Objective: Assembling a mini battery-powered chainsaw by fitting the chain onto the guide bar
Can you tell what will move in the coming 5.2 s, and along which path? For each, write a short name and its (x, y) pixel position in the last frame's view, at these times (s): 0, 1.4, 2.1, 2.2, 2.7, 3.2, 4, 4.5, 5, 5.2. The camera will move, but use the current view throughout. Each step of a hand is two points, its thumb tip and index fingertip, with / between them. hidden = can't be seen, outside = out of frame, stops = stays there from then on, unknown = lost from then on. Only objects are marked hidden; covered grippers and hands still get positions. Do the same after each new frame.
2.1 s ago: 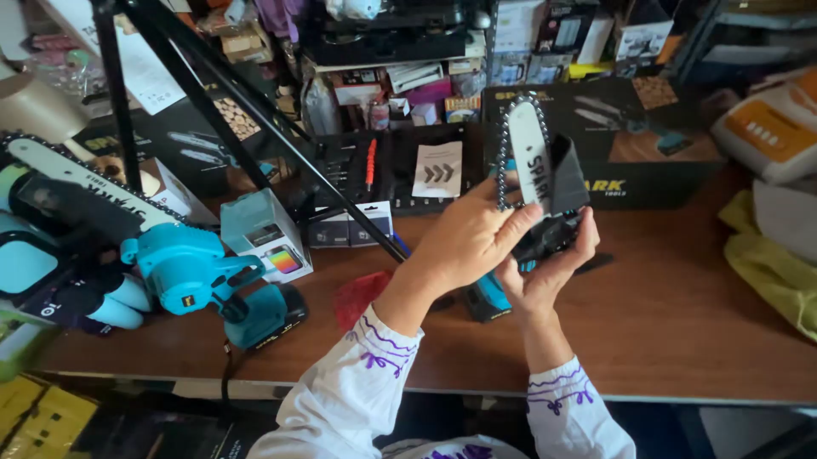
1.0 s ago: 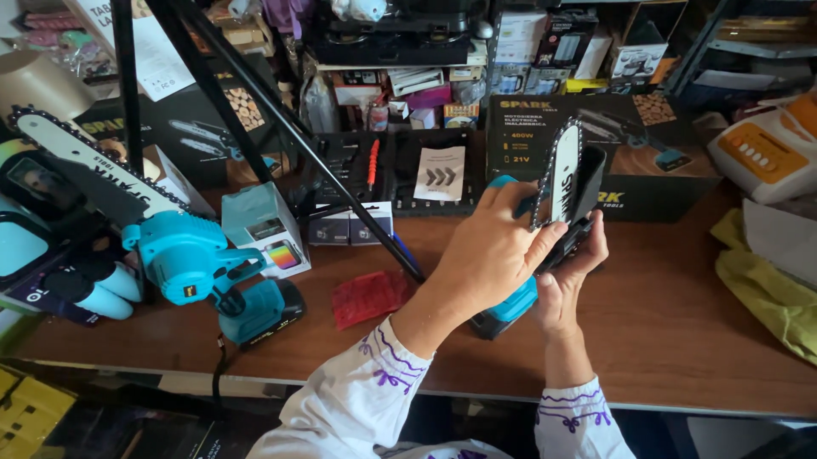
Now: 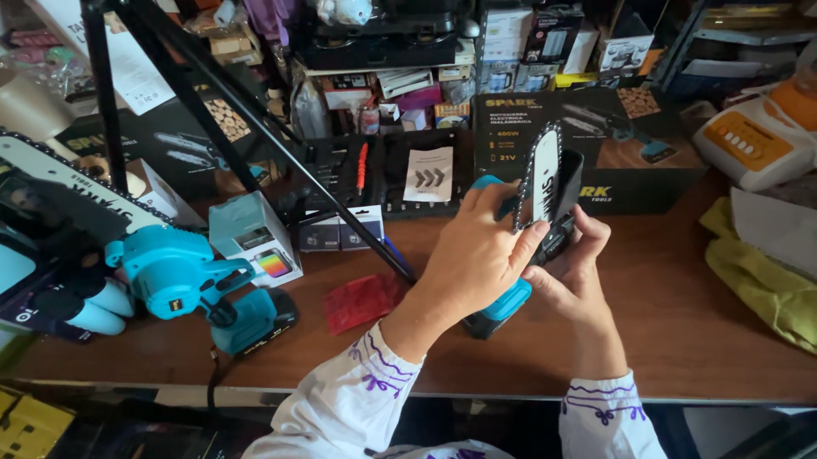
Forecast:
teal mini chainsaw body: (511, 242) (517, 227) (508, 224) (505, 225) (493, 218) (481, 211) (506, 255) (507, 258) (506, 252) (503, 252)
SPARK guide bar with chain: (544, 179) (512, 177) (507, 174) (505, 173) (521, 158) (522, 175) (513, 174) (513, 171) (509, 166) (506, 165)
black chainsaw side cover: (555, 241) (542, 240) (538, 238) (537, 238) (535, 231) (531, 234) (539, 250) (539, 246) stops
left hand: (546, 224)/(527, 214) (554, 235)/(529, 178) (551, 240)/(476, 166) (550, 240)/(477, 160) (526, 251)/(479, 171) (517, 255)/(499, 180) (527, 263)/(497, 180) (527, 260)/(500, 185) (531, 256)/(497, 187) (522, 249)/(492, 183)
right hand: (526, 273)/(578, 208) (517, 271)/(574, 217) (510, 266)/(574, 214) (509, 265)/(573, 212) (501, 253)/(558, 219) (488, 257)/(536, 225) (534, 258)/(584, 197) (537, 257)/(555, 204) (532, 254)/(549, 204) (533, 251)/(551, 201)

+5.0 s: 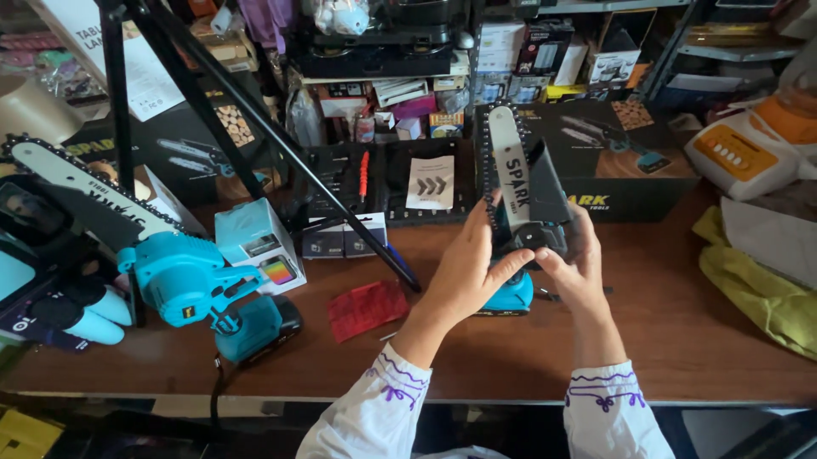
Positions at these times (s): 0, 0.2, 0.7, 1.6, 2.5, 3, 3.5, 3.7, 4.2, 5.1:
SPARK guide bar with chain: (511, 166) (508, 165) (500, 167) (484, 178) (483, 177) (480, 177) (481, 182) (479, 187) (478, 190) (460, 199)
black chainsaw side cover: (539, 241) (538, 241) (533, 243) (533, 245) (531, 245) (526, 244) (530, 269) (600, 275) (599, 281) (586, 293)
left hand: (533, 253)/(500, 186) (526, 245)/(496, 181) (512, 195)/(502, 188) (497, 201)/(484, 203) (497, 202)/(487, 197) (488, 204)/(481, 201) (482, 202)/(476, 201) (483, 204)/(475, 200) (478, 205)/(469, 200) (457, 209)/(452, 206)
right hand: (532, 252)/(549, 204) (534, 249)/(550, 201) (531, 249)/(549, 203) (536, 250)/(554, 206) (534, 250)/(556, 202) (502, 260)/(537, 237) (509, 277)/(526, 261) (573, 284)/(611, 264) (585, 295)/(607, 268) (574, 294)/(593, 274)

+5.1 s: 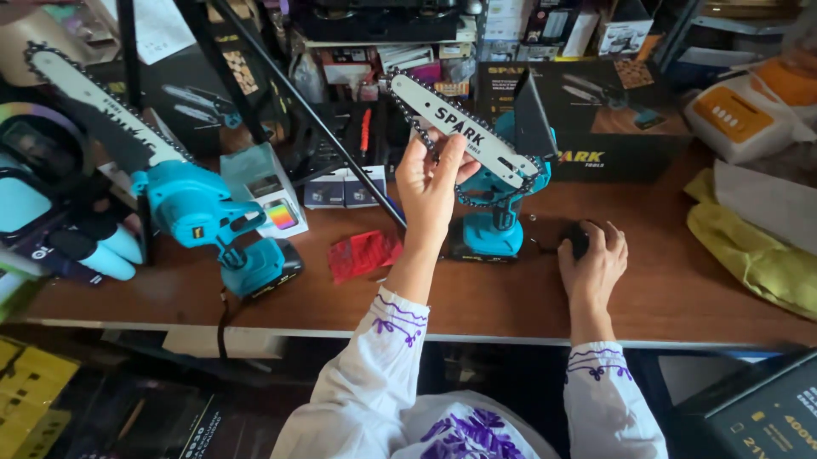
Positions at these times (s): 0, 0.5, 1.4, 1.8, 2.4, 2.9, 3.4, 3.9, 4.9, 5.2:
teal mini chainsaw body: (511, 185) (511, 185) (511, 185) (511, 185) (521, 185) (625, 184) (633, 186) (622, 184) stops
SPARK guide bar with chain: (461, 130) (428, 119) (440, 146) (459, 231) (475, 273) (508, 271) stops
black chainsaw side cover: (577, 240) (581, 240) (581, 242) (643, 226) stops
assembled teal chainsaw with long bar: (189, 200) (189, 200) (189, 200) (189, 200) (189, 200) (189, 200) (189, 200) (192, 210) (274, 225) (430, 161)
left hand: (458, 140)/(453, 138) (427, 131)/(426, 127) (433, 142)/(428, 147) (454, 230)/(445, 227) (472, 267)/(464, 265) (505, 258)/(490, 263) (470, 261)/(458, 231) (248, 252)/(169, 238) (340, 271)/(337, 273) (456, 228)/(447, 227)
right hand: (566, 244)/(585, 224) (567, 246)/(584, 226) (568, 245)/(584, 227) (558, 243)/(587, 219) (496, 226)/(528, 211) (587, 219)/(630, 210) (588, 230)/(649, 211) (595, 228)/(641, 226) (593, 228)/(643, 212) (589, 228)/(640, 209)

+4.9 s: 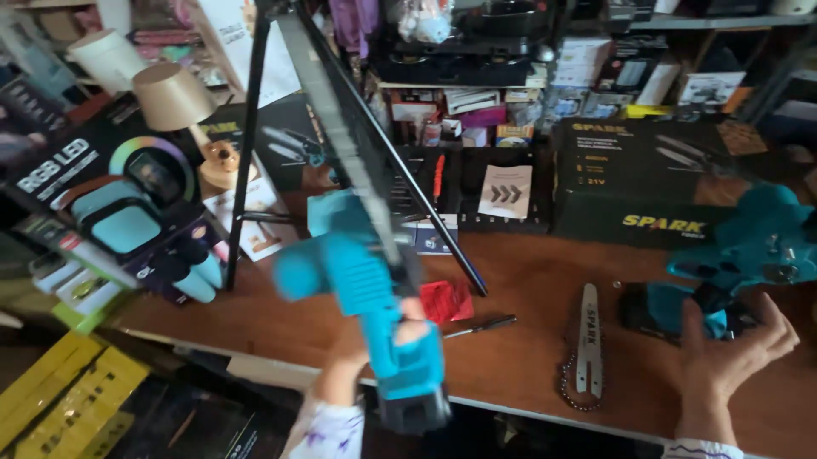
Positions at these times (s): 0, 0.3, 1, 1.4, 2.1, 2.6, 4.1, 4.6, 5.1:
assembled teal chainsaw with long bar: (357, 270) (519, 222) (540, 190) (541, 193) (550, 189) (548, 192) (572, 198) stops
left hand: (415, 322)/(412, 324) (542, 294)/(533, 291) (560, 244)/(550, 233) (558, 251)/(541, 238) (557, 251)/(547, 210) (531, 243)/(541, 209) (552, 205)/(541, 184) (618, 119)/(605, 92) (616, 119)/(602, 107)
right hand: (693, 307)/(761, 298) (689, 306)/(756, 294) (704, 302)/(778, 294) stops

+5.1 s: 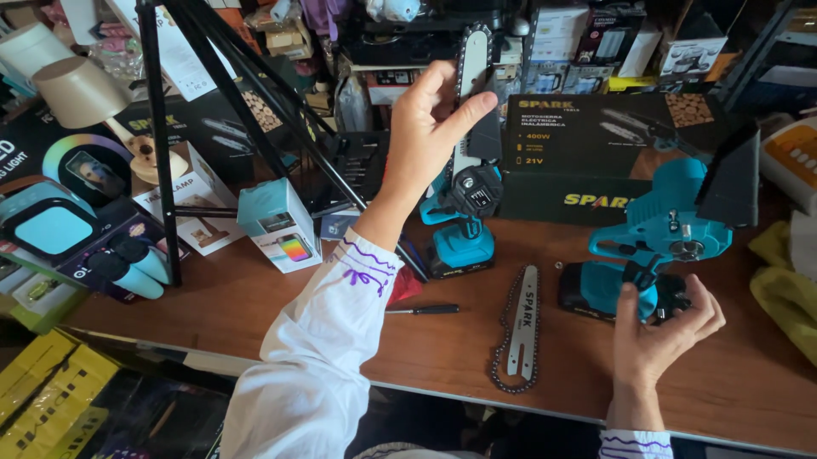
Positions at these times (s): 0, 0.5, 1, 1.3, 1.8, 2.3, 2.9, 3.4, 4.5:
teal mini chainsaw body: (660, 232) (660, 232) (660, 232) (660, 232) (660, 232) (660, 232) (660, 232) (660, 232) (613, 223)
assembled teal chainsaw with long bar: (467, 185) (467, 187) (469, 186) (471, 186) (467, 185) (460, 177) (440, 163) stops
left hand: (492, 100)/(479, 87) (474, 84)/(464, 100) (473, 83)/(465, 100) (476, 97)/(472, 65) (475, 221)/(439, 153) (473, 203)/(447, 130) (449, 187)/(433, 132) (446, 220)/(414, 175) (521, 390)/(522, 347)
right hand: (629, 288)/(692, 279) (629, 288)/(692, 278) (633, 291)/(694, 280) (633, 290)/(694, 279) (629, 288)/(690, 279) (628, 286)/(685, 277) (624, 285)/(681, 276) (654, 308)/(679, 276) (586, 275)/(604, 265)

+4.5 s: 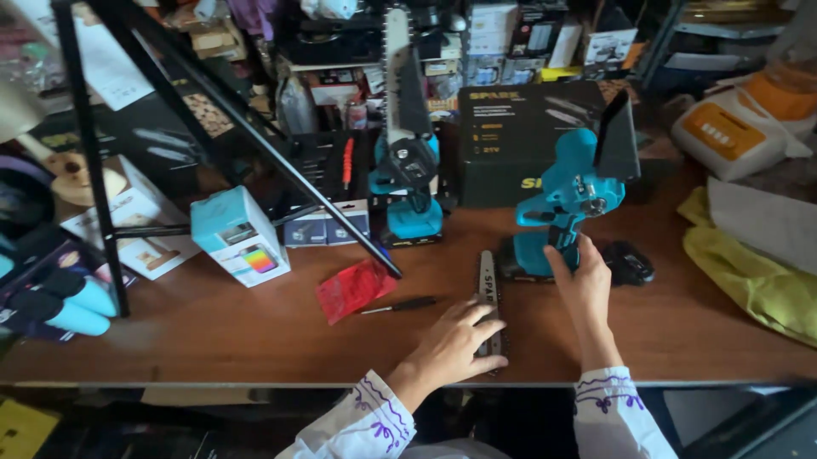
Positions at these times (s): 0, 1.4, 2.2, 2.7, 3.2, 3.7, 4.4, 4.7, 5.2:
teal mini chainsaw body: (571, 198) (529, 175) (535, 212) stops
SPARK guide bar with chain: (488, 303) (450, 304) (442, 295) (442, 295) (452, 300) (450, 301) (452, 275) (455, 284) (453, 285)
left hand: (506, 361)/(501, 322) (472, 345)/(462, 319) (438, 311)/(435, 288) (436, 303)/(434, 282) (446, 300)/(435, 286) (440, 294)/(435, 289) (439, 286)/(437, 275) (442, 288)/(439, 279) (439, 287)/(436, 267)
right hand: (550, 248)/(564, 237) (517, 231)/(539, 232) (537, 279)/(555, 257) (445, 337)/(471, 300) (451, 346)/(475, 305) (452, 348)/(472, 304) (453, 315)/(466, 285) (450, 325)/(458, 306) (453, 325)/(458, 306)

